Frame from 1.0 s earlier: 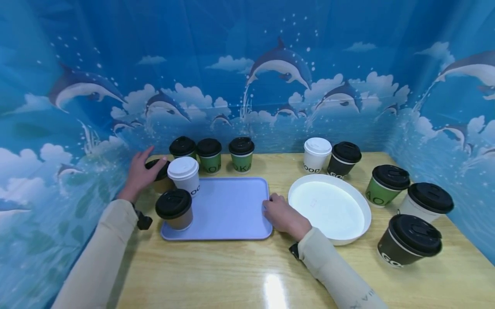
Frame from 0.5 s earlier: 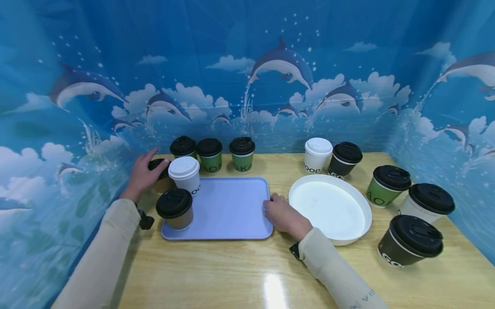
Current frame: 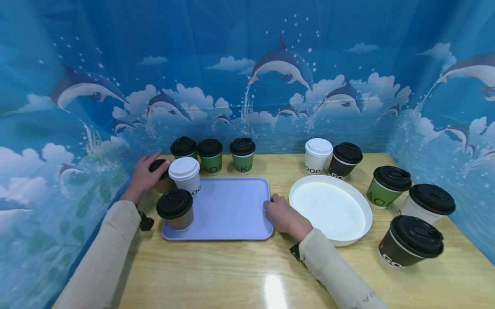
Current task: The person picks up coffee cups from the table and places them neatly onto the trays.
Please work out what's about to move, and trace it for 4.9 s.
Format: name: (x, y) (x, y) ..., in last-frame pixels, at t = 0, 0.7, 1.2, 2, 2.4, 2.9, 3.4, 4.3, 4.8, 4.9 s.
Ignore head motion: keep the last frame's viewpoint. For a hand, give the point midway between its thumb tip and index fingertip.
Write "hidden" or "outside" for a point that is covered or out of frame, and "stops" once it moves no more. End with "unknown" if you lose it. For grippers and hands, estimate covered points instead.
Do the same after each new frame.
brown paper cup with black lid: (162, 177) (161, 177) (160, 178) (151, 180) (142, 173) (139, 159) (166, 152) (211, 165) (216, 170) (218, 171)
left hand: (162, 155) (161, 157) (162, 161) (152, 161) (141, 154) (135, 138) (163, 131) (216, 151) (224, 157) (225, 158)

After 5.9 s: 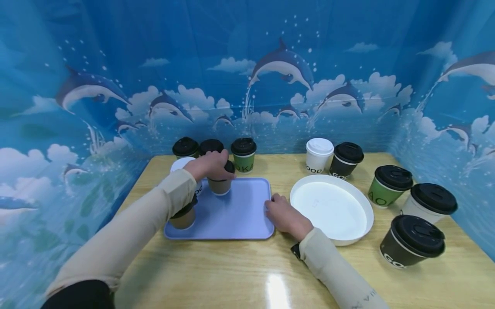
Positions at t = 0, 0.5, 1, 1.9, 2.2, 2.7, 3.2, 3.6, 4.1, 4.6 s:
left hand: (230, 166) (229, 168) (229, 169) (185, 135) (180, 137) (181, 135) (185, 139) (186, 143) (184, 145) (180, 149)

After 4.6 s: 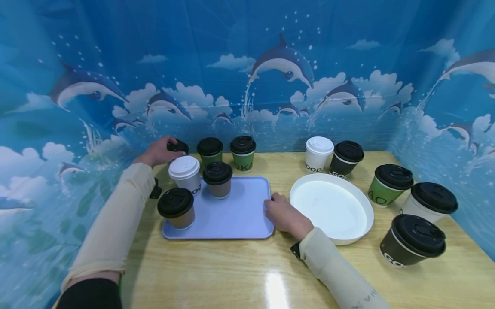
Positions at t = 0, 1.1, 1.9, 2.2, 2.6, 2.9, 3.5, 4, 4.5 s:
green paper cup with black lid: (178, 152) (169, 161) (165, 146) (161, 144) (160, 142) (157, 140) (155, 133) (168, 132) (180, 135)
left hand: (179, 147) (170, 148) (163, 129) (159, 128) (156, 125) (152, 123) (150, 116) (164, 116) (177, 119)

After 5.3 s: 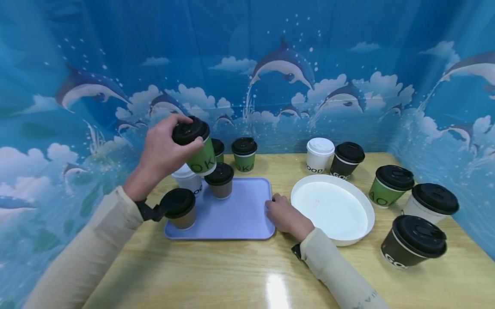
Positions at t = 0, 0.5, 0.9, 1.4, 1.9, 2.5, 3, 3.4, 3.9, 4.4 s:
green paper cup with black lid: (196, 147) (206, 155) (208, 159) (208, 164) (212, 169) (215, 176) (215, 178) (216, 183) (217, 189) (218, 191)
left hand: (195, 130) (206, 139) (208, 143) (210, 148) (214, 153) (217, 161) (218, 164) (219, 167) (220, 174) (222, 179)

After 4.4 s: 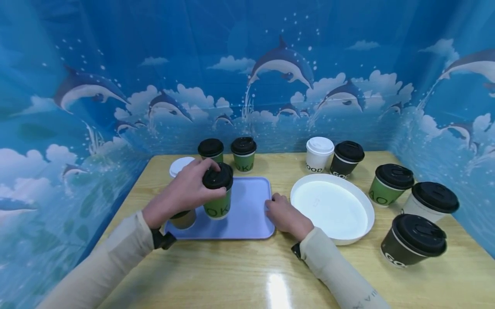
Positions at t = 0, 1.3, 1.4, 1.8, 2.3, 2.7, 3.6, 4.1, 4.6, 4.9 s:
green paper cup with black lid: (217, 191) (218, 208) stops
left hand: (221, 179) (222, 198) (222, 199) (221, 200) (221, 183) (220, 161) (210, 131) (205, 132) (208, 133) (212, 136)

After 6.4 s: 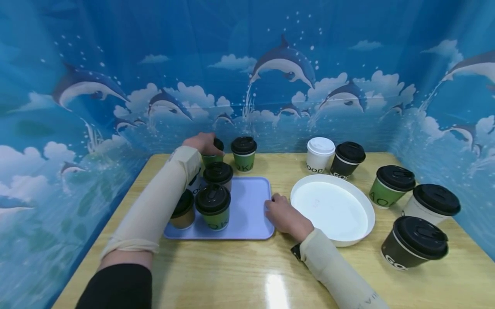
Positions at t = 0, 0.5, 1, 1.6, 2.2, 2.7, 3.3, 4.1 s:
green paper cup with black lid: (213, 154) (213, 153) (215, 153) (216, 148) (216, 138) (217, 135) (221, 136) (231, 138)
left hand: (217, 145) (218, 146) (217, 144) (219, 135) (218, 125) (220, 122) (224, 121) (236, 122)

